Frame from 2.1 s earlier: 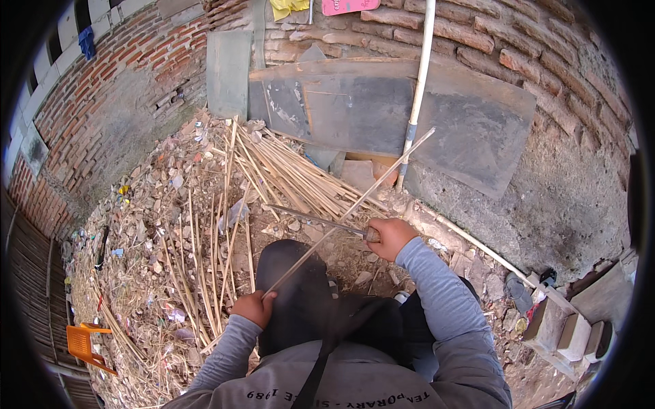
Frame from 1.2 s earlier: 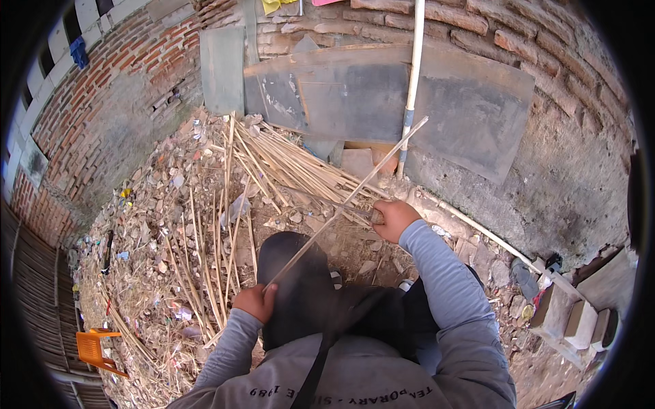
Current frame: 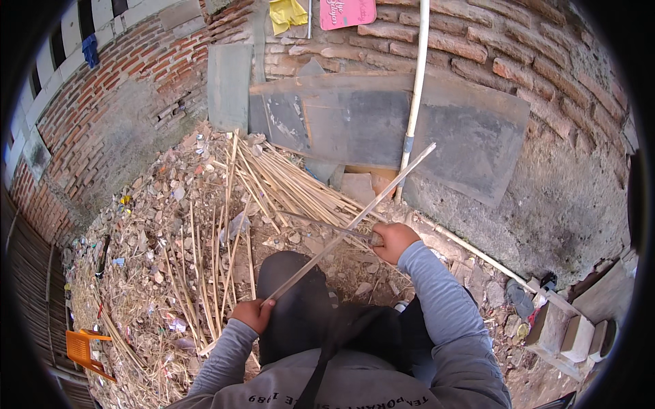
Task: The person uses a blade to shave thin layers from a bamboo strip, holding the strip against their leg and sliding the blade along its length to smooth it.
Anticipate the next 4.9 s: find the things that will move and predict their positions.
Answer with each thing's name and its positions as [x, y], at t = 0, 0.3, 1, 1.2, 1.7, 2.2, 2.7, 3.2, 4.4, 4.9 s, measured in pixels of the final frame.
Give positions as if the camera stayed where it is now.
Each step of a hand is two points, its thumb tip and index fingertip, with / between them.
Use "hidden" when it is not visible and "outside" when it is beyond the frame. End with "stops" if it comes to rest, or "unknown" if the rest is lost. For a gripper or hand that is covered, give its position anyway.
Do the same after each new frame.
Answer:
long knife with wooden handle: [333, 226] [334, 230] [350, 214] [323, 239] [331, 232] [339, 223] [335, 227] stops
right hand: [377, 248]/[379, 235] [380, 249]/[380, 235] [390, 240]/[392, 228] [379, 250]/[377, 237] [381, 249]/[381, 236] [383, 245]/[384, 233] [381, 246]/[382, 235] [381, 248]/[383, 235] [376, 249]/[378, 237] [374, 250]/[375, 235]

